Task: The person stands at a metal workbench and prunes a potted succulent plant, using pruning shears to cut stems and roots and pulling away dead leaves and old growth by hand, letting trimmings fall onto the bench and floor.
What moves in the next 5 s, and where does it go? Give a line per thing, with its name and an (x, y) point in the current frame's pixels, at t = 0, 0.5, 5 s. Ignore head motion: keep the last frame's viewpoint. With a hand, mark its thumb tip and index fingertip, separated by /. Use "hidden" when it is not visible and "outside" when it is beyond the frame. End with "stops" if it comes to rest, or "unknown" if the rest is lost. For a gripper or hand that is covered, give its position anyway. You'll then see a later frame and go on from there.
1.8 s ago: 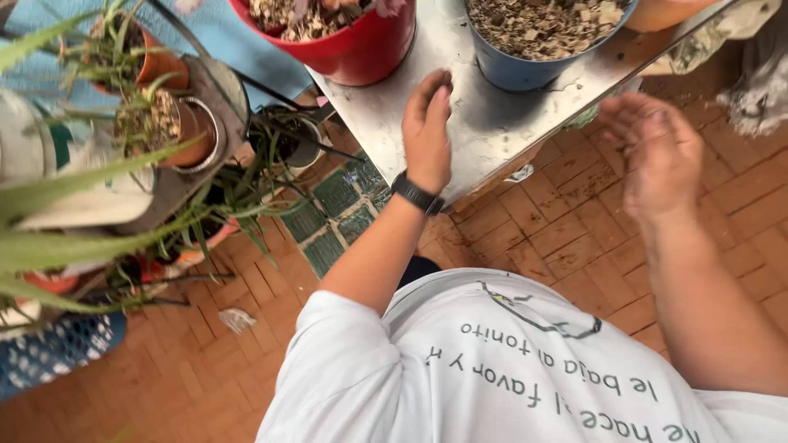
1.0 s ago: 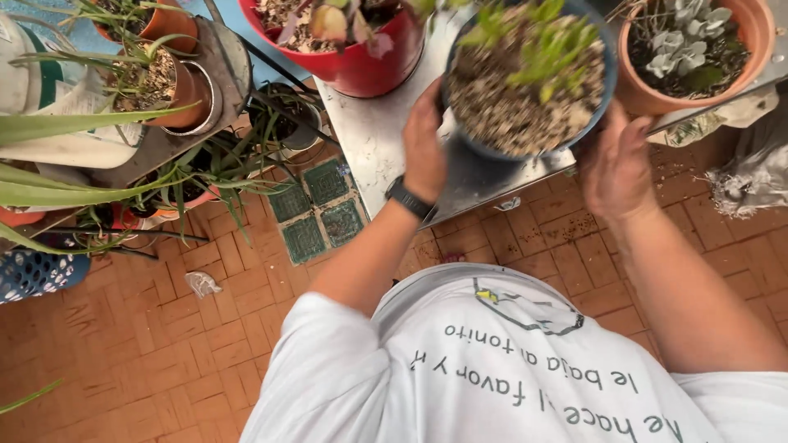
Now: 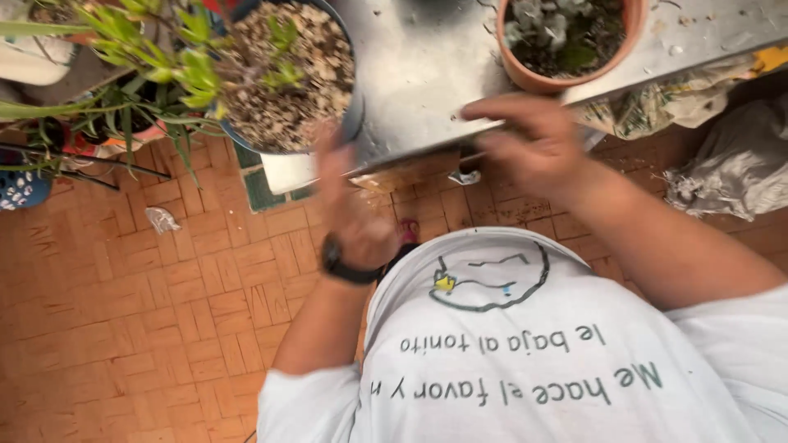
terracotta-colored pot with gray succulent: (568, 34) (525, 48) (529, 122)
left hand: (381, 224)/(343, 150) (409, 59)/(439, 43) (514, 153)/(482, 126)
right hand: (484, 139)/(471, 113) (600, 33)/(584, 17) outside

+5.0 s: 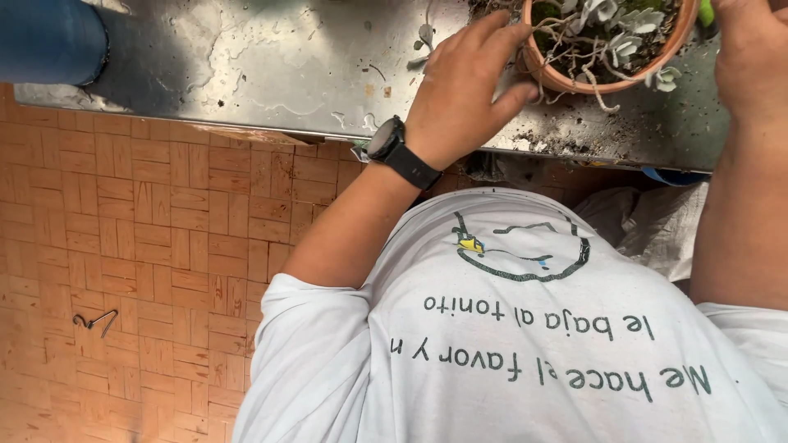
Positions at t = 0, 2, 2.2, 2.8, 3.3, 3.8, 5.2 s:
terracotta-colored pot with gray succulent: (607, 30) (623, 19) stops
green and black pruning shears: (707, 12) hidden hidden (752, 126) (676, 195) (587, 158) (703, 140)
left hand: (529, 81)/(523, 23) (497, 102)/(496, 106) (504, 104)/(521, 98) (488, 96)/(497, 80) (529, 106)/(539, 87) (568, 190)/(565, 173) (691, 198)/(680, 159)

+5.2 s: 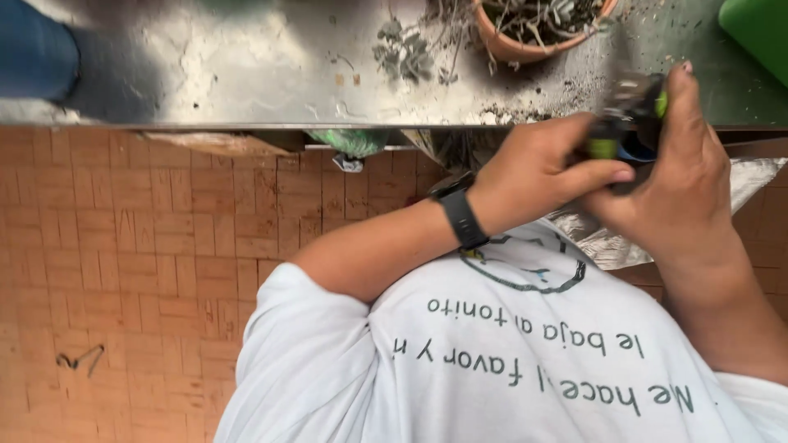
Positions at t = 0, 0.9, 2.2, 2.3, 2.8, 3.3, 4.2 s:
green and black pruning shears: (625, 111) (595, 112) (591, 20) (588, 19) (590, 25) (605, 36) (660, 114)
left hand: (621, 169)/(611, 133) (595, 138)/(572, 111) (492, 19)/outside (490, 10)/outside outside (512, 9)/(518, 6) (483, 145)/(475, 133)
right hand: (580, 166)/(684, 67) (588, 157)/(588, 99) (616, 66)/outside (614, 62)/outside (632, 79)/(653, 32) (623, 70)/(666, 32) (657, 158)/(666, 108)

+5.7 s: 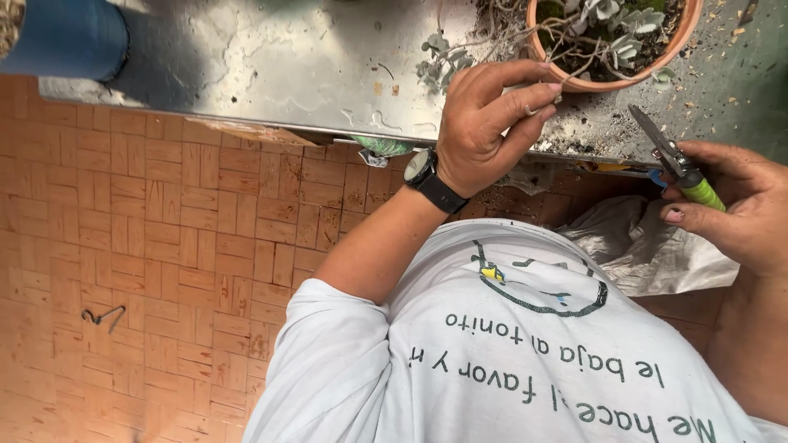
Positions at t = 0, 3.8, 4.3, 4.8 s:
green and black pruning shears: (680, 165) hidden outside (774, 54)
left hand: (551, 114)/(556, 92) (622, 47)/(620, 38) (624, 46)/(622, 36) (637, 52)/(636, 41)

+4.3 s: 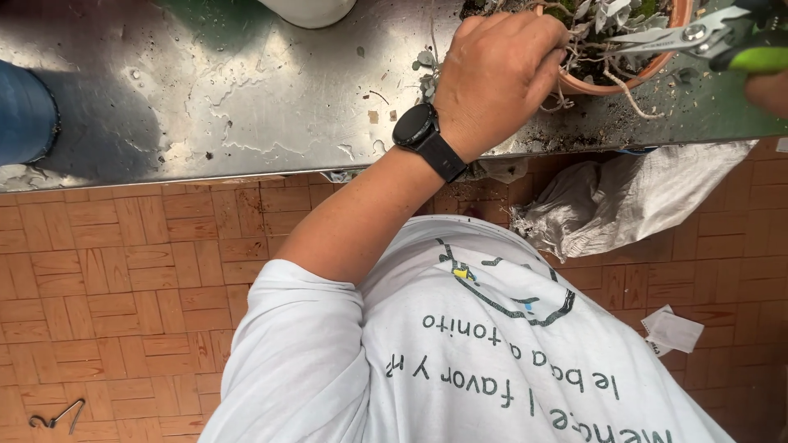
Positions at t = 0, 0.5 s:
green and black pruning shears: (719, 34) (690, 31)
right hand: (750, 65)/(749, 49) (735, 59)/(739, 31)

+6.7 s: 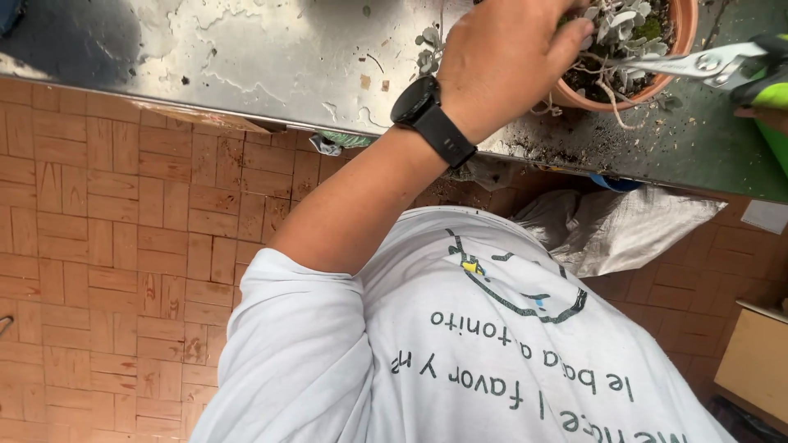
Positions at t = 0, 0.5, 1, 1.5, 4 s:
green and black pruning shears: hidden hidden outside outside (689, 78)
left hand: (585, 28)/(576, 14) (606, 45)/(603, 26) (747, 123)/(757, 87) (723, 207)/(744, 181) (601, 26)/(582, 26)

